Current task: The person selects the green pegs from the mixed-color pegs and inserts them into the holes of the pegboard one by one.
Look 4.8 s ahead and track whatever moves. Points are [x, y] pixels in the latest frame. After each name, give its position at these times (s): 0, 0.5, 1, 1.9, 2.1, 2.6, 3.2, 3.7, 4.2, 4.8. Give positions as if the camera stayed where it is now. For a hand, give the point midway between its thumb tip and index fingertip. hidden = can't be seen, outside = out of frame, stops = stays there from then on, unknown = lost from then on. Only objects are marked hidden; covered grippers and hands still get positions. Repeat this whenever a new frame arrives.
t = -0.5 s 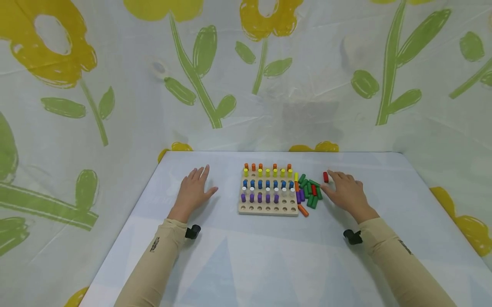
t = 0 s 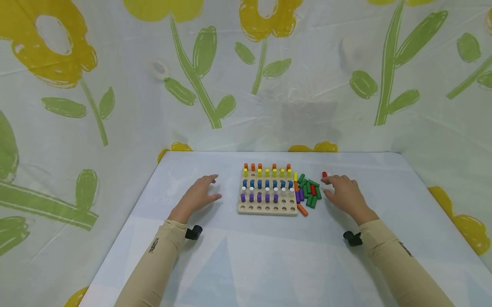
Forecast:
left hand: [217, 187] [226, 195] [233, 198] [239, 200] stops
right hand: [323, 187] [320, 191] [318, 194] [318, 195] [318, 196] [318, 197] [319, 193] stops

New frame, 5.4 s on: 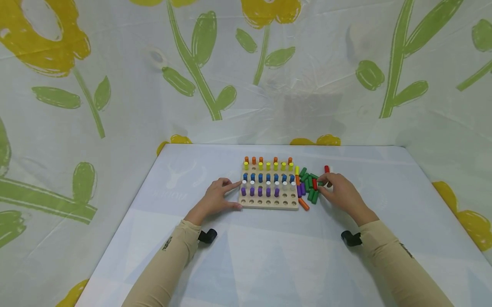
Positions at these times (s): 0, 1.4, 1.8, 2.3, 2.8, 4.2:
green peg: [321, 183] [313, 186] [310, 186] [307, 189] [303, 190] [291, 195]
right hand: [318, 187] [310, 189] [308, 190] [303, 192] [299, 192] [287, 198]

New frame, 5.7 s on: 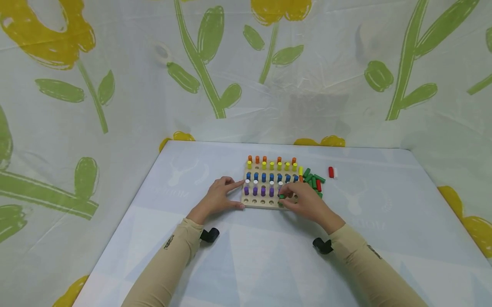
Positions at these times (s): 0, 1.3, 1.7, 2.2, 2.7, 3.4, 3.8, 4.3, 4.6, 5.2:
green peg: [281, 196] [271, 196] [268, 196] [263, 197] [259, 196] [252, 195] [249, 196] stops
right hand: [277, 200] [267, 199] [264, 200] [259, 200] [255, 200] [249, 198] stops

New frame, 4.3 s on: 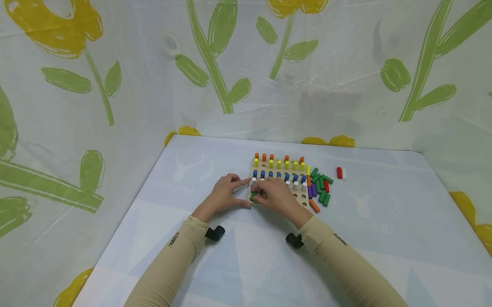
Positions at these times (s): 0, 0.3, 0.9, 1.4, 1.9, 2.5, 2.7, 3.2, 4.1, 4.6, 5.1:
right hand: [251, 197] [250, 197] [253, 196] [256, 197] [259, 198] [264, 198] [266, 197] [269, 197] [275, 196] [279, 197] [284, 196]

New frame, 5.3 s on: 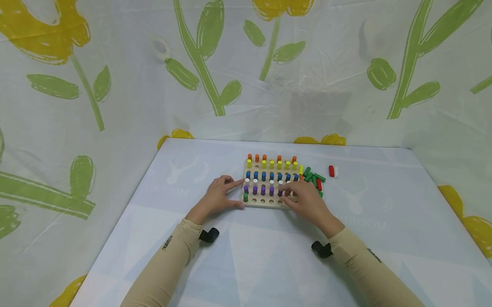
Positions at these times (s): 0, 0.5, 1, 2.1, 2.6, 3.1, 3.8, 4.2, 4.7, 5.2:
right hand: [278, 196] [282, 196] [286, 195] [298, 196] [305, 197] [310, 197] [316, 198] [317, 199] [315, 201] [317, 196]

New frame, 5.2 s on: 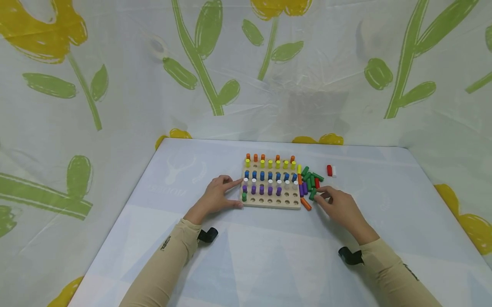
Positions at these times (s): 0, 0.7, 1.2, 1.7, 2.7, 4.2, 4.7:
green peg: [318, 195] [318, 196] [319, 195] [318, 195] [316, 193] [307, 194] [302, 194]
right hand: [316, 195] [320, 192] [316, 194] [317, 197] [316, 196] [304, 196] [300, 197]

